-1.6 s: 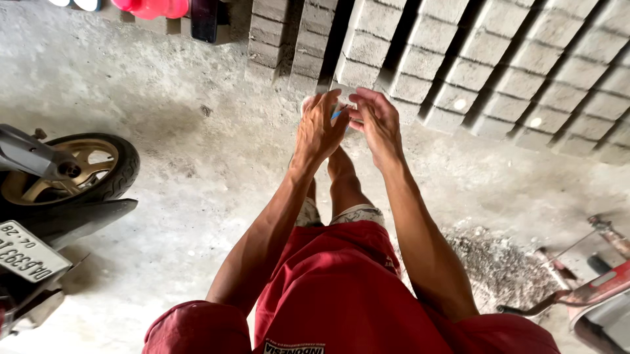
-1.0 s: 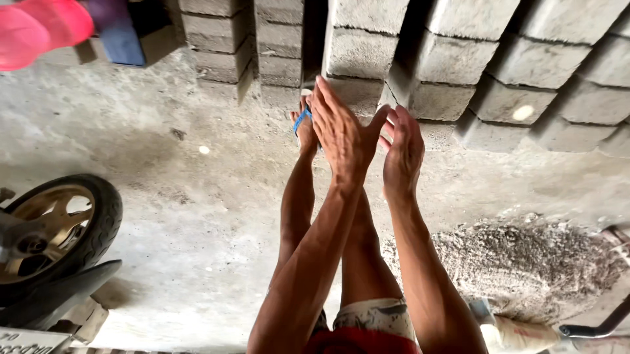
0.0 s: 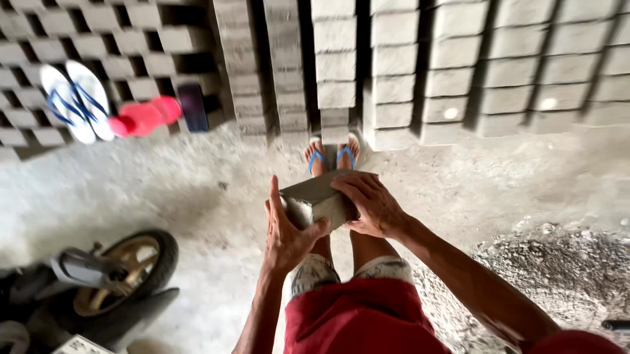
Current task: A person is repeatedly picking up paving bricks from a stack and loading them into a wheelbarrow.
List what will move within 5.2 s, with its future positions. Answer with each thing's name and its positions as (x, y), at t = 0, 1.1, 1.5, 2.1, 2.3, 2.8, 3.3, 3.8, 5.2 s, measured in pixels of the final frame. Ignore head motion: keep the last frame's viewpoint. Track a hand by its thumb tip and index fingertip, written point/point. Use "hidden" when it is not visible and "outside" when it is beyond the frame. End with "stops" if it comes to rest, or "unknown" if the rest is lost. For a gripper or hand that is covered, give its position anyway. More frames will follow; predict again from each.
gray paving brick: (323, 201) outside outside outside outside outside outside outside outside
left hand: (330, 224)/(273, 177) outside outside outside outside outside outside outside outside
right hand: (342, 221)/(331, 183) outside outside outside outside outside outside outside outside

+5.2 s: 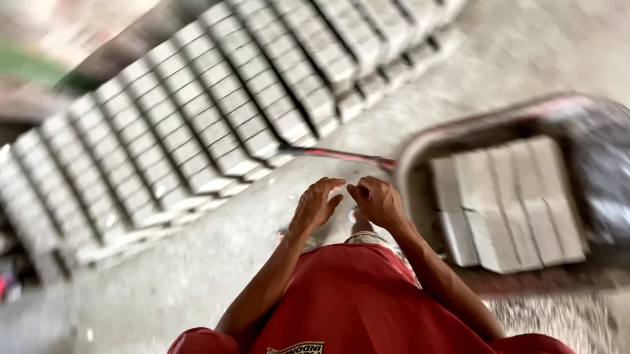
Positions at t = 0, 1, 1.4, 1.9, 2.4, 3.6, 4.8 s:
gray paving brick: hidden (44, 243) (44, 243) (44, 243) (55, 240) outside (215, 276)
left hand: (342, 196)/(346, 183) (51, 327)/(47, 323) (2, 311)/(2, 306) (22, 268)/(16, 264) (72, 234)/(32, 238) outside (202, 267)/(233, 261)
right hand: (350, 186)/(363, 198) (54, 302)/(54, 301) outside (7, 273)/(10, 266) (54, 259)/(61, 254) outside (200, 293)/(230, 275)

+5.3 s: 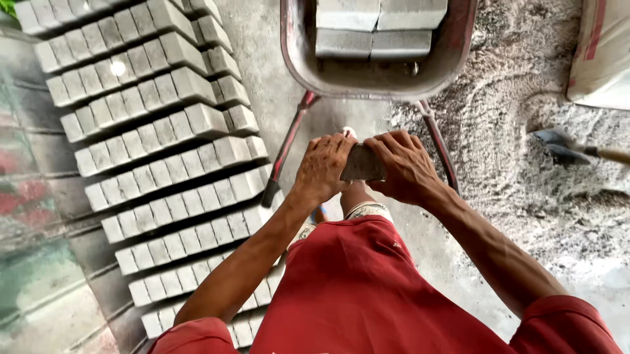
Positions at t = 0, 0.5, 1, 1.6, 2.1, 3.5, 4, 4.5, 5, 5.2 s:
gray paving brick: (361, 161) (354, 45) (349, 37) (344, 40) stops
left hand: (348, 180)/(355, 141) (340, 64)/(348, 35) (335, 66)/(343, 32) (339, 68)/(344, 32) (287, 47)/(293, 57) outside outside outside outside outside
right hand: (375, 185)/(368, 143) (365, 68)/(359, 29) (357, 57)/(351, 24) (354, 66)/(352, 37) (306, 42)/(298, 44) outside outside outside outside outside

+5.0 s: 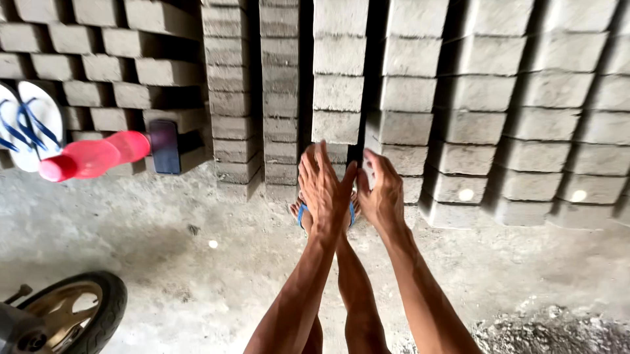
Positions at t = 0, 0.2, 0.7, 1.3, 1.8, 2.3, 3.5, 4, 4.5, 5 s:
gray paving brick: (336, 127) (336, 127) (334, 130) (323, 157) (315, 254) outside outside outside outside outside
left hand: (355, 164)/(322, 143) (364, 138)/(308, 121) (359, 131)/(304, 111) (344, 170)/(294, 146) outside/(212, 259) outside outside outside outside outside
right hand: (364, 170)/(365, 152) (371, 154)/(366, 140) (370, 145)/(363, 141) (357, 186)/(359, 170) (353, 317)/(349, 260) outside outside outside outside outside

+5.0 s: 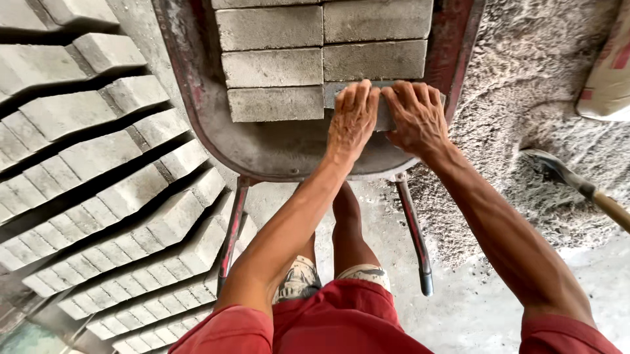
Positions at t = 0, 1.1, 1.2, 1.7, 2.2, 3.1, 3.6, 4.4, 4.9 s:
gray paving brick: (386, 109) (370, 100) (364, 104) stops
left hand: (371, 103)/(372, 92) (354, 98)/(357, 82) (344, 106)/(346, 89) (266, 228)/(246, 216) outside outside outside outside outside
right hand: (391, 134)/(387, 92) (374, 123)/(367, 86) (369, 125)/(362, 86) (256, 254)/(247, 232) outside outside outside outside outside

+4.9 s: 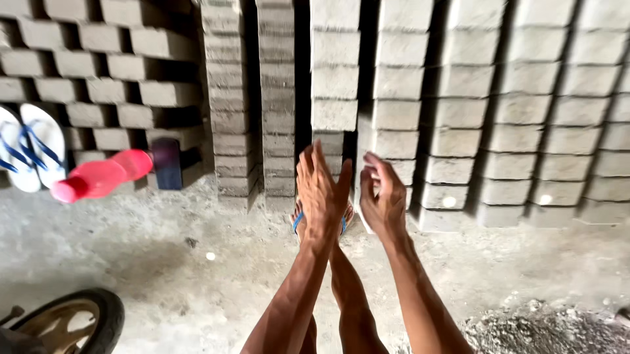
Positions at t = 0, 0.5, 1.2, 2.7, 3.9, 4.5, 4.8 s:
gray paving brick: (334, 114) (334, 114) (321, 167) outside outside outside outside
left hand: (348, 156)/(319, 141) (366, 119)/(305, 105) (341, 182)/(284, 150) outside outside outside outside
right hand: (365, 171)/(365, 155) (366, 137)/(362, 131) (337, 199)/(364, 160) outside outside outside outside

